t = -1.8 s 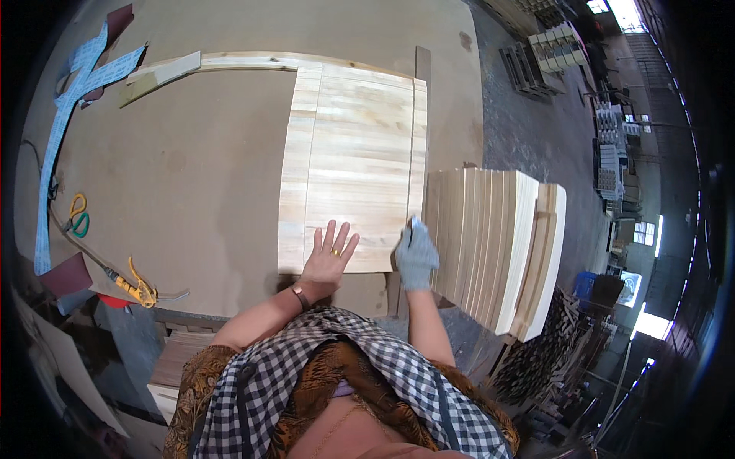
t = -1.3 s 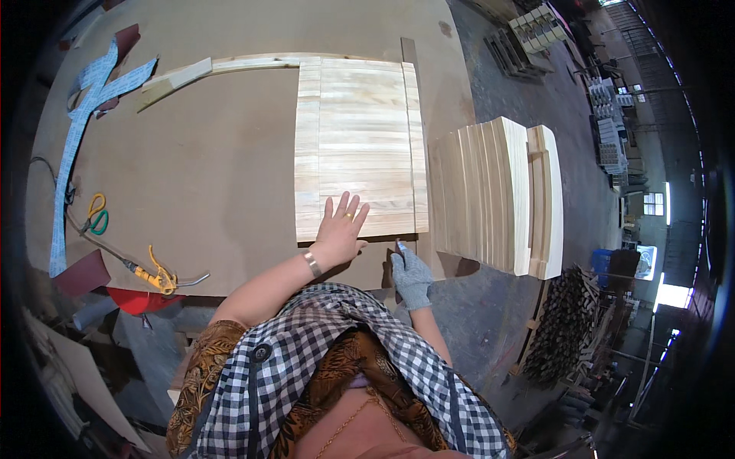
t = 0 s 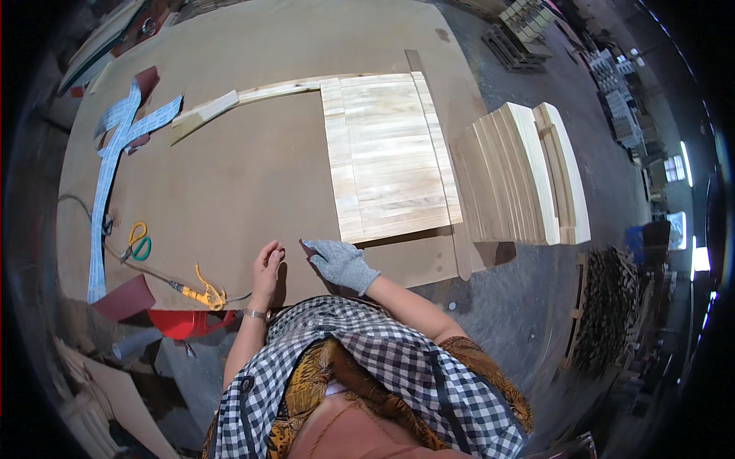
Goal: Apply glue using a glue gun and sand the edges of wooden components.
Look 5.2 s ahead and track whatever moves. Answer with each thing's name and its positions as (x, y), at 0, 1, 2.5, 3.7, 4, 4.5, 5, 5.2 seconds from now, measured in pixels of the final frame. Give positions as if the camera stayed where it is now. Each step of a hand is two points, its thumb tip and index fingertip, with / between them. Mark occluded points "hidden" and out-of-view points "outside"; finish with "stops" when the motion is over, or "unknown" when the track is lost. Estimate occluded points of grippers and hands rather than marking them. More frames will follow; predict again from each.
small folded maroon and blue sandpaper: (308, 248) (436, 197) (370, 240) (207, 244) stops
yellow air blow gun with hose: (204, 296) (204, 296) (204, 296) (211, 295) (211, 292) (303, 284) (312, 292) (307, 292)
left hand: (276, 251)/(277, 241) (351, 243)/(331, 211) (355, 236)/(341, 218) (202, 302)/(203, 283) (198, 292)/(196, 281) (275, 297)/(272, 287) (280, 308)/(284, 293) (278, 309)/(283, 292)
right hand: (314, 257)/(309, 244) (445, 219)/(447, 213) (379, 257)/(384, 249) (297, 306)/(301, 301) (296, 303)/(299, 299) (287, 282)/(317, 257) (285, 276)/(305, 268) (286, 276)/(293, 275)

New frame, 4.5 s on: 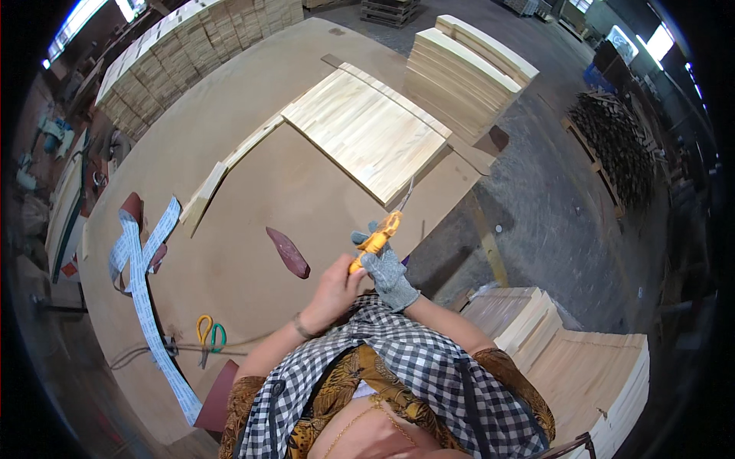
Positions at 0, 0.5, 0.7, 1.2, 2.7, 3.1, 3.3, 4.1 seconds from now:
yellow air blow gun with hose: (378, 240) (388, 243) (385, 245) (377, 242) (334, 201) (325, 190) (329, 164) (319, 134)
left hand: (362, 273)/(354, 269) (372, 284)/(366, 269) (371, 286)/(365, 270) (365, 285)/(357, 267) (334, 275)/(330, 257) (325, 269)/(323, 257) (317, 269)/(312, 253) (292, 283)/(290, 276)
right hand: (363, 257)/(372, 228) (358, 253)/(368, 244) (358, 253)/(363, 252) (351, 258)/(356, 251) (319, 200)/(330, 218) (314, 180)/(324, 197) (313, 160)/(323, 177) (301, 126)/(313, 140)

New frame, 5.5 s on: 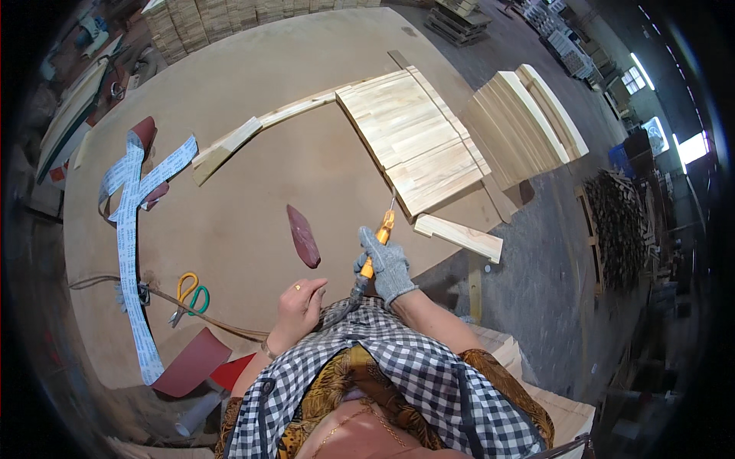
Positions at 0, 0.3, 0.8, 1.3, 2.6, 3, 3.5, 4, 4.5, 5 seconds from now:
yellow air blow gun with hose: (381, 236) (393, 243) (353, 260) (369, 271) (355, 259) (359, 246) (365, 249) (344, 232) (334, 211) (321, 182)
single pale notched wooden piece: (459, 236) (459, 236) (459, 236) (459, 236) (444, 200) (450, 199) (450, 199) hidden hidden hidden
left hand: (319, 291)/(322, 283) (329, 298)/(332, 290) (350, 296)/(342, 250) (360, 282)/(362, 276) (352, 276)/(344, 262) (354, 266)/(342, 246) (356, 280)/(353, 249) (336, 268)/(326, 236) (325, 244)/(317, 216) (317, 216)/(307, 195)
right hand: (365, 229)/(368, 244) (377, 235)/(375, 253) (326, 274)/(349, 255) (468, 252)/(463, 256) (451, 207)/(446, 208) (398, 242)/(399, 228) (346, 269)/(355, 258) (326, 253)/(329, 251) (319, 227)/(319, 230) (308, 199)/(307, 206)

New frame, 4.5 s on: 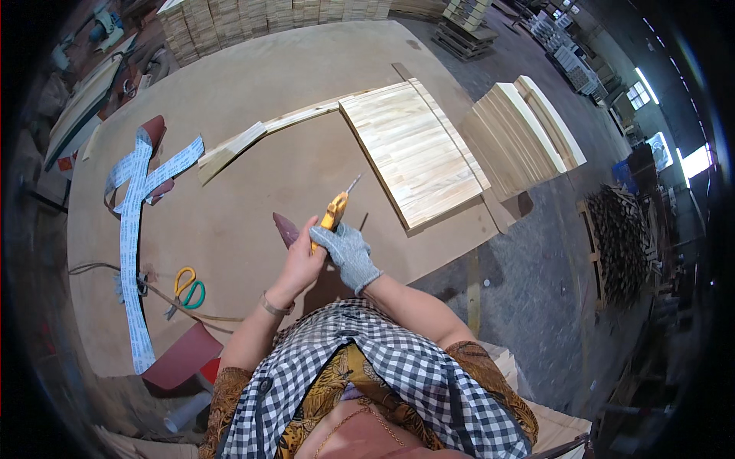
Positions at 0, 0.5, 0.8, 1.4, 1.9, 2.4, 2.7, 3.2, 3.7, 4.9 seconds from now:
yellow air blow gun with hose: (332, 213) (320, 184) (315, 172) (353, 218) (324, 188) (335, 208) (294, 168) (277, 222) (284, 220) (282, 216)
left hand: (322, 245)/(316, 219) (316, 218)/(308, 198) (312, 205)/(305, 185) (343, 247)/(338, 225) (322, 221)/(316, 201) (328, 235)/(327, 212) (295, 208)/(289, 182) (268, 239)/(264, 225) (267, 234)/(262, 219) (385, 100)/(370, 104)
right hand: (316, 227)/(316, 231) (307, 200)/(306, 207) (304, 187)/(304, 196) (337, 228)/(335, 237) (314, 208)/(313, 214) (319, 220)/(321, 228) (284, 192)/(288, 202) (374, 256)/(370, 261) (411, 262)/(407, 264) (429, 234)/(427, 247)

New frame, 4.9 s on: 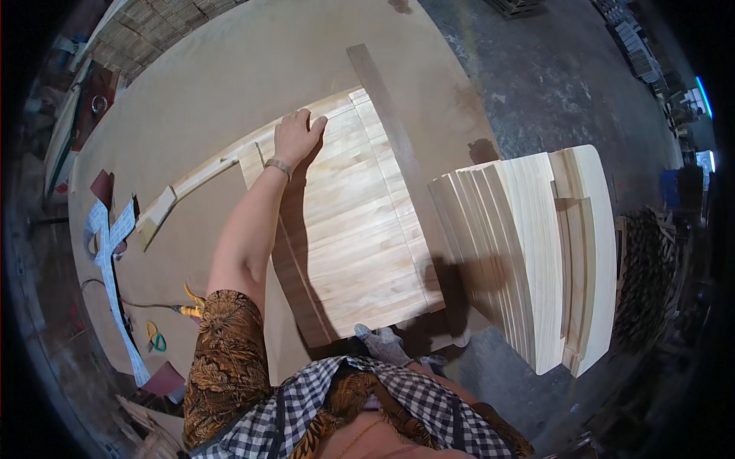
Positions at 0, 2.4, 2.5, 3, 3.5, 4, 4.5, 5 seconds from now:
stack of pale notched wooden pieces: (347, 224) (344, 227) (339, 232) (371, 294) (354, 369) (387, 370) (414, 328) (409, 307)
left hand: (327, 122)/(310, 125) (322, 122)/(291, 132) (320, 122)/(284, 132) (410, 303)/(322, 289) (441, 457)/outside (289, 379)/(266, 352) (342, 336)/(340, 321) (329, 309)/(333, 288)
right hand: (358, 328)/(362, 329) (359, 338)/(361, 330) (364, 337)/(362, 329) (416, 339)/(414, 342) (522, 437)/(566, 429) (535, 450)/(561, 440) (546, 440)/(570, 428) (540, 447)/(571, 432)

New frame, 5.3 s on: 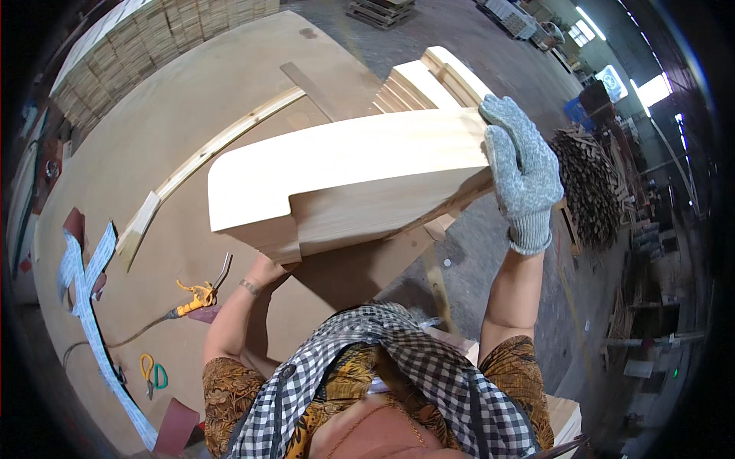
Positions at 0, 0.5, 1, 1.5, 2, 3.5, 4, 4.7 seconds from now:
stack of pale notched wooden pieces: (350, 184) (356, 182) (348, 176) (333, 177) (303, 173) (314, 169) (307, 172) (314, 166)
small folded maroon and blue sandpaper: (204, 313) (204, 313) (218, 319) (243, 306) (363, 282) (357, 210) (385, 214) (420, 248)
left hand: (297, 261)/(294, 242) (262, 290)/(249, 266) (228, 324)/(210, 310) (234, 311)/(232, 316) (348, 301)/(340, 267) (306, 126)/(299, 101) (289, 126)/(281, 93) (260, 121)/(257, 101)
right hand: (487, 133)/(492, 112) (500, 141)/(488, 110) (502, 147)/(491, 112) (528, 166)/(534, 142) (359, 333)/(339, 320) (329, 221)/(368, 200) (347, 219)/(381, 199) (383, 247)/(386, 246)

